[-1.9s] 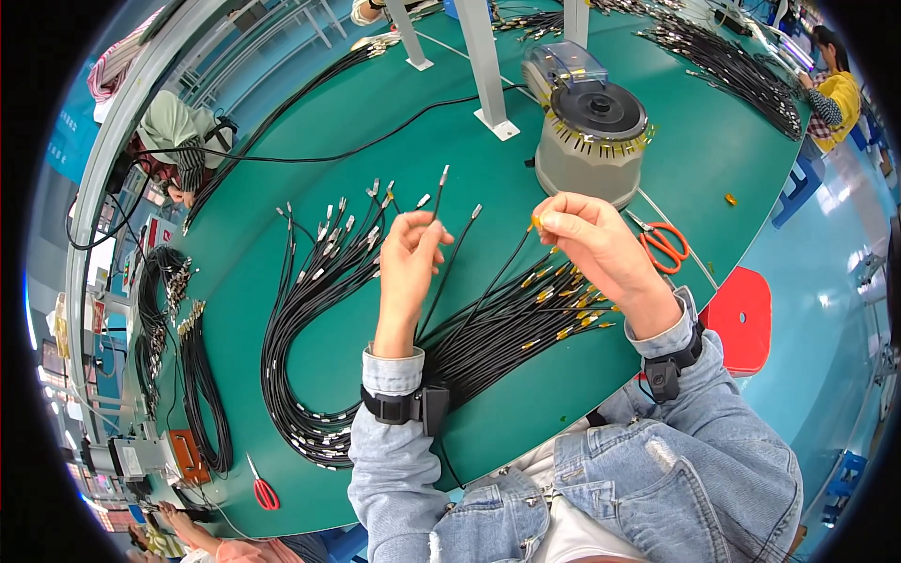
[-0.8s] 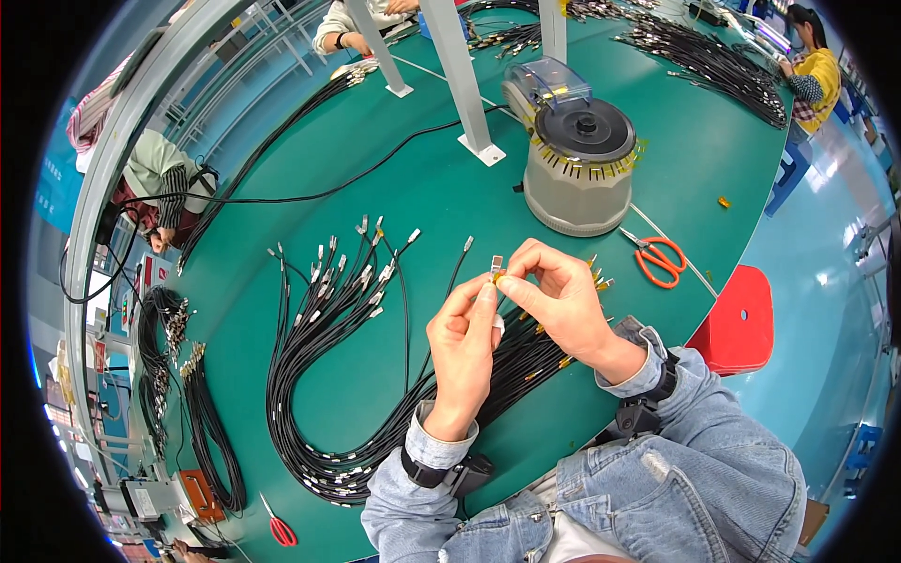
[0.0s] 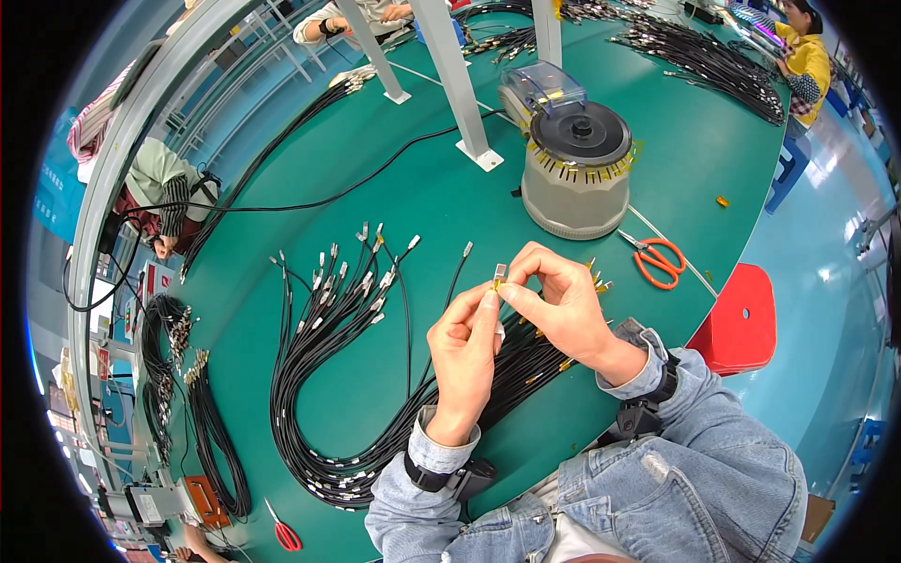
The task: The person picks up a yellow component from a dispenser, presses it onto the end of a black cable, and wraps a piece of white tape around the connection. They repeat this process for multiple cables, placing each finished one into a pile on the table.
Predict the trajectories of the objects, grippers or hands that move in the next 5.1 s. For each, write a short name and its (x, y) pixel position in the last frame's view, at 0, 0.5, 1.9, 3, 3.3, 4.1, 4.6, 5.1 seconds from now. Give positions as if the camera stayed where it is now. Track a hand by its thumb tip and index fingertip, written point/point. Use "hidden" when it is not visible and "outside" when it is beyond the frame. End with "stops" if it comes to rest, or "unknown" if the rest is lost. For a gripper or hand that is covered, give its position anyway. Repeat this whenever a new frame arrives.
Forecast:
black cable with metal connector: (497, 284) hidden (491, 291) (482, 293) (487, 291) (493, 297) (496, 305) (502, 290)
right hand: (506, 294)/(510, 292) (506, 295)/(512, 293) (505, 293)/(502, 298) (506, 289)/(500, 286) (506, 293)/(499, 286) (505, 294)/(502, 296) (505, 288)/(498, 294) (514, 266)/(498, 279)

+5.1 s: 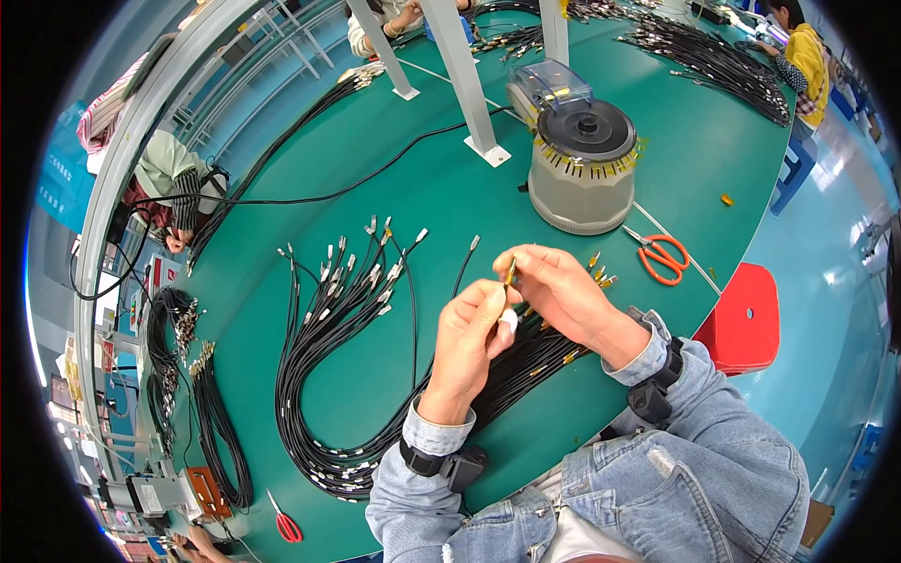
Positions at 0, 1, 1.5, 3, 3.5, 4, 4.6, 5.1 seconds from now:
black cable with metal connector: (467, 259) (467, 259) (467, 259) (485, 279) (489, 281) (490, 280) (490, 286) (475, 287)
small piece of yellow tape: (510, 276) (524, 269) (515, 257) hidden hidden hidden hidden hidden
small piece of yellow tape: hidden hidden (636, 152) (488, 282) (490, 281) (491, 279) (490, 288) (483, 291)
left hand: (493, 284)/(513, 299) (517, 287)/(531, 293) (495, 287)/(485, 275) (481, 286)/(492, 281) (485, 292)/(491, 282) (486, 292)/(490, 281) (478, 289)/(489, 299) (460, 286)/(475, 300)
right hand: (521, 258)/(505, 270) (526, 254)/(517, 268) (647, 160)/(636, 160) (498, 288)/(503, 288) (499, 286)/(502, 286) (499, 286)/(503, 287) (498, 294)/(504, 291) (495, 301)/(496, 294)

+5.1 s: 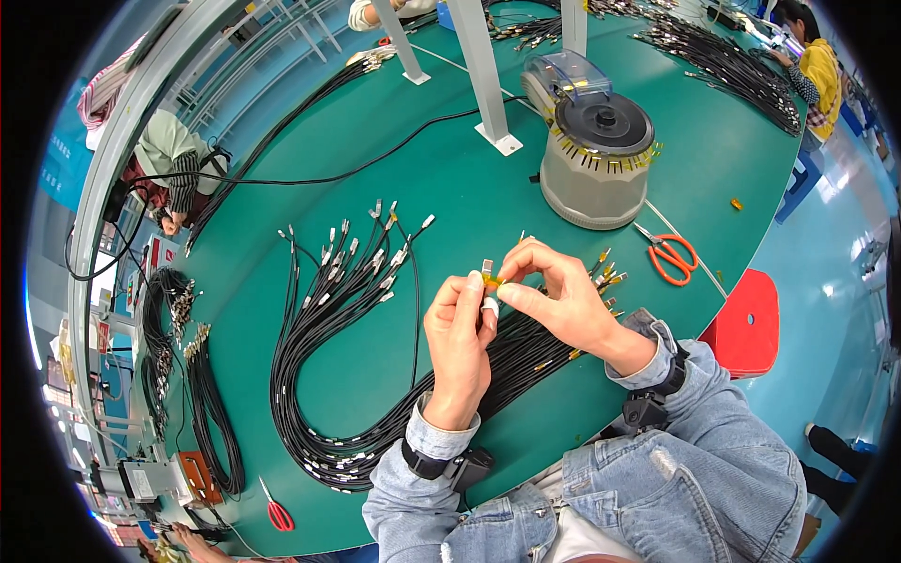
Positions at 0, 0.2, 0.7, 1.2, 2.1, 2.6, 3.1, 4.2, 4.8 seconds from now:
black cable with metal connector: (486, 277) (490, 279) (499, 277) (507, 281) (504, 280) (504, 280) hidden (491, 281) (495, 276)
left hand: (469, 276)/(484, 290) (475, 276)/(492, 291) (485, 280)/(498, 288) (500, 289)/(503, 276) stops

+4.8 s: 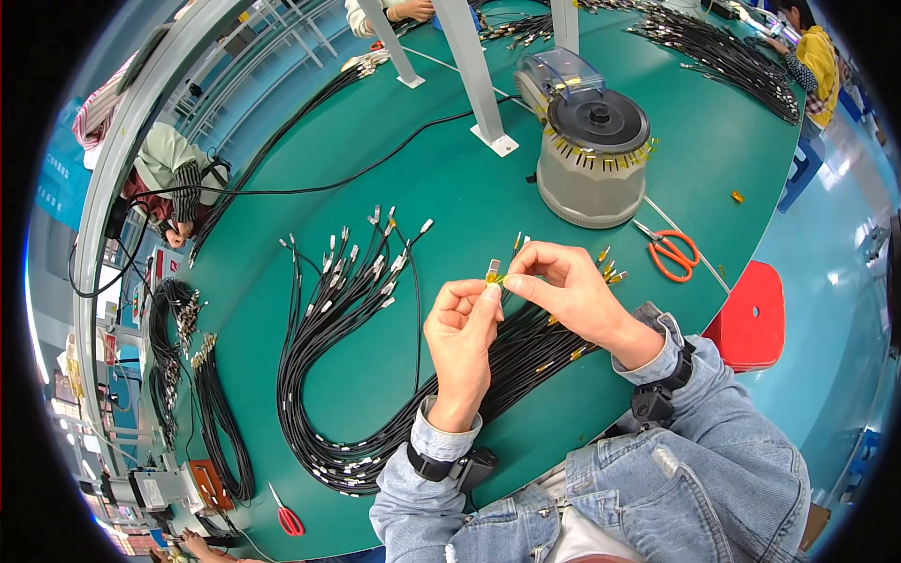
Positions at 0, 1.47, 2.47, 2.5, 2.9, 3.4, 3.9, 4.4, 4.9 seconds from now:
black cable with metal connector: (491, 279) (491, 280) (496, 284) (496, 284) (496, 283) (501, 292) (500, 304) (505, 288) (500, 275)
left hand: (486, 285)/(489, 289) (486, 290)/(488, 287) (488, 291)/(501, 295) (488, 291)/(501, 296) (485, 289)/(502, 296) (485, 291)/(507, 312) (486, 295)/(506, 328) (496, 284)/(516, 303) (488, 282)/(510, 303)
right hand: (511, 283)/(512, 286) (509, 285)/(512, 287) (507, 283)/(505, 284) (507, 284)/(506, 285) (509, 287)/(510, 289) (510, 290)/(507, 291) (509, 291)/(501, 294) (511, 273)/(496, 282) (518, 251)/(490, 264)

